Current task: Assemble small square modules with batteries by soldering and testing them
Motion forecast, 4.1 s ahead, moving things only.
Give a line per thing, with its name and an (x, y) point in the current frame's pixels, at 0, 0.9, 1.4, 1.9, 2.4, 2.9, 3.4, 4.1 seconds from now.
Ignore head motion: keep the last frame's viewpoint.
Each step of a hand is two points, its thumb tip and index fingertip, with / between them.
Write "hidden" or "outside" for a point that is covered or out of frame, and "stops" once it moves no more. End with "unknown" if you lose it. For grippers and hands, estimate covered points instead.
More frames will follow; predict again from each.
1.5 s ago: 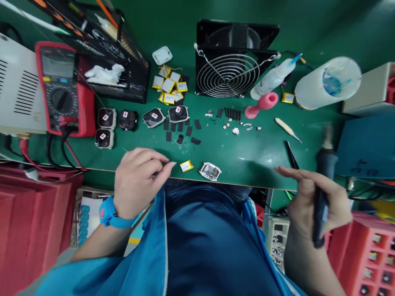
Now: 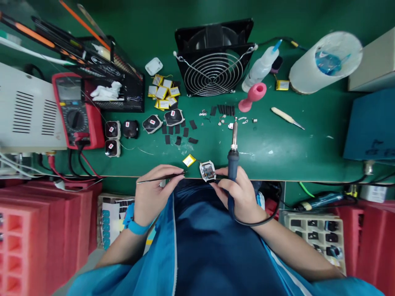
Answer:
soldering iron with dark blue handle: (233, 170) (234, 169) (233, 169) (219, 173) (226, 171) stops
black tweezers: (162, 178) (169, 171) (173, 177) stops
left hand: (183, 173)/(183, 173) (192, 167)/(184, 169) (195, 171)/(189, 173) stops
right hand: (215, 183)/(216, 187) (217, 182)/(217, 187) (217, 183)/(216, 187) (211, 187)/(207, 190) (215, 186)/(211, 191) stops

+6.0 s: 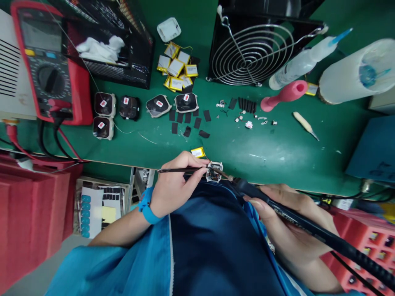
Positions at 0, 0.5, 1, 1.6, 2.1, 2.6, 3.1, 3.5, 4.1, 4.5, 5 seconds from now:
soldering iron with dark blue handle: hidden (281, 210) (309, 200) hidden hidden hidden hidden hidden hidden hidden hidden
black tweezers: (181, 170) (181, 170) (182, 170) (185, 161) (218, 170) (250, 178) (282, 187) (268, 185) (273, 187) (288, 176) (294, 154)
square smartwatch module with silver frame: (214, 172) (214, 172) (214, 172) (214, 172) (214, 172) (222, 171) (230, 170) stops
small yellow-edged battery: (198, 153) (198, 153) (198, 153) (198, 153) hidden hidden hidden hidden hidden hidden (208, 165)
left hand: (206, 168)/(202, 170) (206, 168)/(202, 171) (205, 169)/(201, 171) (198, 158)/(192, 158) unknown

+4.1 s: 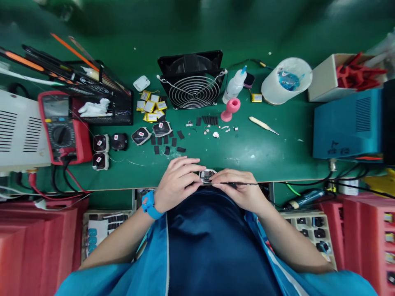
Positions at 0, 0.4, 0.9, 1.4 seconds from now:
black tweezers: (236, 183) (245, 172) (253, 152) (251, 157)
left hand: (201, 180)/(201, 183) (202, 182)/(204, 181) (193, 179)/(195, 175) (192, 175)/(194, 179)
right hand: (215, 185)/(209, 187) (226, 175)/(224, 177) (241, 160)/(247, 158) (207, 180)/(206, 176)

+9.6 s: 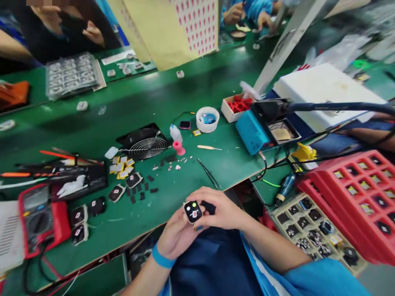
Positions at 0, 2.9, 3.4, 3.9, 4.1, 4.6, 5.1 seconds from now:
square smartwatch module with silver frame: (193, 211) hidden hidden (179, 206) (181, 206) (179, 203) (183, 197)

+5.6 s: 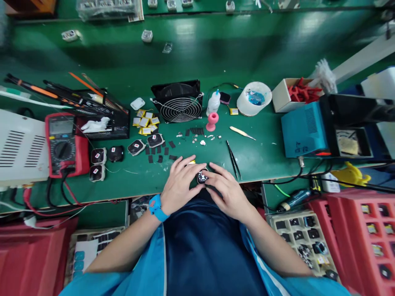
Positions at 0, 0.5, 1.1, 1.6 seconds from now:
right hand: (210, 191)/(202, 186) (216, 194)/(210, 190) stops

